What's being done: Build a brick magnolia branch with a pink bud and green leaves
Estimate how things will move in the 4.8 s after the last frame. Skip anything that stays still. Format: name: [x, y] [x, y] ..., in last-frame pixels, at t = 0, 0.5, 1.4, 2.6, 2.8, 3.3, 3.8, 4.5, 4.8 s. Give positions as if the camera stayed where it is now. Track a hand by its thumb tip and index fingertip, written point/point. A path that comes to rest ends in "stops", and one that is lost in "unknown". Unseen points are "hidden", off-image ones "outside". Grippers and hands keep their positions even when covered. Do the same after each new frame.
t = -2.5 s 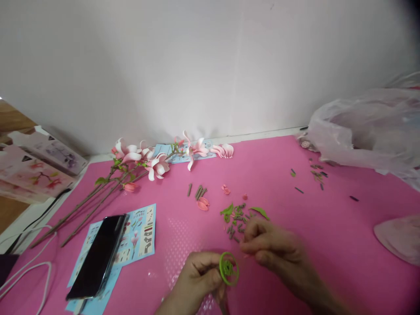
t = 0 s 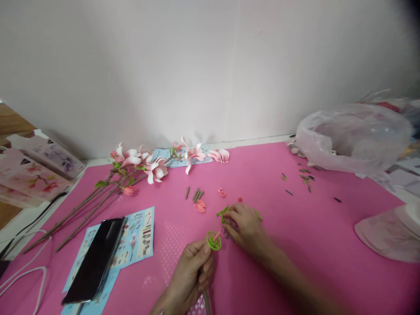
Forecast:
brown brick branch with green ring: [207, 267] [207, 268] [207, 272] [210, 273] [211, 273] [211, 274] [209, 273] [212, 273] [211, 276]
thin pink connector rod: [217, 236] [223, 239] [228, 246] hidden hidden hidden hidden [232, 240] hidden
small green leaf ring: [225, 219] [233, 227] [232, 242] [229, 251] [229, 251] [228, 252] [226, 250] [228, 244] [230, 240]
left hand: [212, 243]/[208, 262] [216, 244]/[215, 264] [222, 248]/[225, 263] [227, 250]/[229, 266] [227, 252]/[231, 268] [226, 255]/[228, 271] [223, 252]/[231, 259] [216, 244]/[223, 272] [220, 249]/[225, 262]
right hand: [226, 222]/[222, 219] [237, 232]/[233, 227] [236, 247]/[233, 243] [229, 257]/[227, 251] [229, 258]/[227, 253] [225, 259]/[229, 259] [231, 252]/[223, 252] [231, 257]/[224, 235] [232, 250]/[225, 233]

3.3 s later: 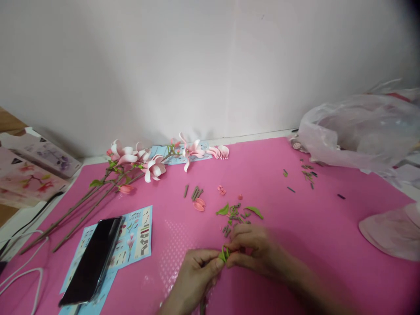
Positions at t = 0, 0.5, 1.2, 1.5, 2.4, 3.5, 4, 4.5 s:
thin pink connector rod: hidden hidden [232, 241] hidden hidden [220, 235] [222, 240] [226, 244]
small green leaf ring: [227, 254] [225, 253] [228, 246] [229, 241] [227, 251] [216, 241] [219, 245] [222, 248]
coral pink bud base: [240, 197] [240, 197] [240, 197] [240, 197] [240, 197] [243, 199] [243, 207] [238, 232]
left hand: [225, 256]/[228, 272] [223, 253]/[231, 260] [215, 245]/[222, 274] [219, 251]/[224, 263] [220, 252]/[221, 270] [212, 245]/[216, 254] [216, 251]/[219, 256] [219, 249]/[221, 257]
right hand: [225, 261]/[228, 260] [231, 254]/[222, 254] [231, 260]/[223, 237] [231, 252]/[224, 235] [227, 264]/[223, 247] [248, 204]/[240, 198] [243, 208]/[241, 208] [239, 234]/[240, 235]

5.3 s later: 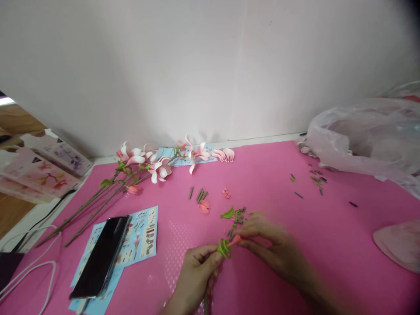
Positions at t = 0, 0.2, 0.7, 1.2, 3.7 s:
coral pink bud base: [236, 239] [235, 238] [236, 241] [236, 242] [237, 250]
right hand: [240, 240]/[238, 239] [239, 239]/[236, 238] [236, 241]/[239, 243] [240, 247]/[236, 238] [237, 248]/[243, 253]

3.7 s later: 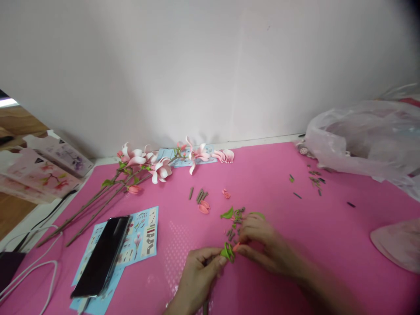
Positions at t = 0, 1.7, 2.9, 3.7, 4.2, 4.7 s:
brown brick branch with green ring: hidden [215, 276] [210, 271] [203, 268] [208, 270] [213, 273]
small green leaf ring: hidden [229, 252] [224, 245] [215, 236] [221, 237] [224, 242]
coral pink bud base: [236, 249] [237, 248] [230, 240] [219, 227] [226, 232] [229, 236]
pink bud petal piece: [227, 195] [227, 195] [227, 195] [225, 197] [235, 222] [236, 229]
right hand: [237, 247]/[242, 251] [239, 252]/[238, 247] [230, 225]/[228, 202] [227, 209]/[223, 207] [239, 221]/[235, 221] [238, 231]/[239, 236]

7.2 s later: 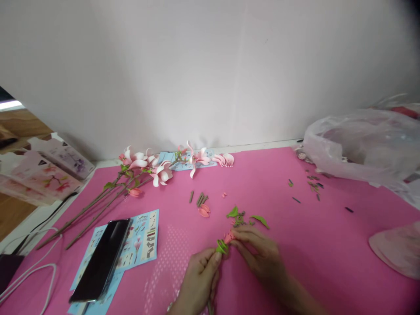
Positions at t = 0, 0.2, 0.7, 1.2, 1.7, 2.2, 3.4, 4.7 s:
brown brick branch with green ring: [213, 277] [212, 277] [212, 278] [213, 284] stops
small green leaf ring: [223, 245] [223, 245] [224, 246] [228, 252] stops
coral pink bud base: [228, 239] [227, 239] [228, 240] [234, 246] [235, 249] [234, 247] [237, 251] [235, 247]
pink bud petal piece: [232, 234] [231, 233] [232, 237] [238, 244] [239, 246] [238, 245] [241, 248] [240, 244]
left hand: [222, 250]/[224, 267] [222, 250]/[225, 267] [223, 250]/[225, 269] [226, 257]/[228, 273] [227, 257]/[223, 279] [226, 255]/[227, 272] [228, 258]/[228, 276] [228, 256]/[233, 271]
right hand: [236, 239]/[229, 240] [235, 239]/[229, 238] [238, 239]/[231, 240] [241, 249]/[235, 237] [239, 250]/[237, 247] [241, 250]/[235, 233] [241, 251]/[240, 246] [246, 231]/[236, 235]

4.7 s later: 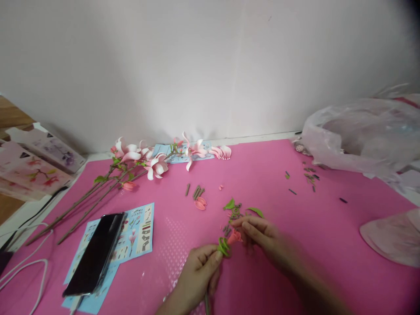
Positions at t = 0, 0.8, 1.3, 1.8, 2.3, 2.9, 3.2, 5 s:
brown brick branch with green ring: [211, 277] [216, 273] [212, 274] [213, 274] [213, 277] [212, 274] [207, 272] outside
small green leaf ring: [225, 246] [232, 249] [228, 246] [227, 246] [226, 248] [222, 245] [214, 246] outside
coral pink bud base: [232, 239] [239, 242] [237, 242] [235, 241] [233, 244] [229, 238] [218, 236] outside
pink bud petal piece: [236, 235] [243, 238] [241, 238] [239, 239] [237, 241] [233, 233] [221, 230] outside
left hand: [224, 248]/[228, 261] [216, 246]/[231, 265] [220, 248]/[222, 270] [220, 247]/[222, 269] [223, 247]/[229, 266] [219, 246]/[225, 263] [212, 258]/[217, 257] outside
right hand: [242, 223]/[233, 227] [240, 228]/[233, 246] [239, 229]/[232, 241] [238, 228]/[230, 240] [236, 237]/[230, 246] [243, 219]/[227, 224] [239, 225]/[237, 231] outside

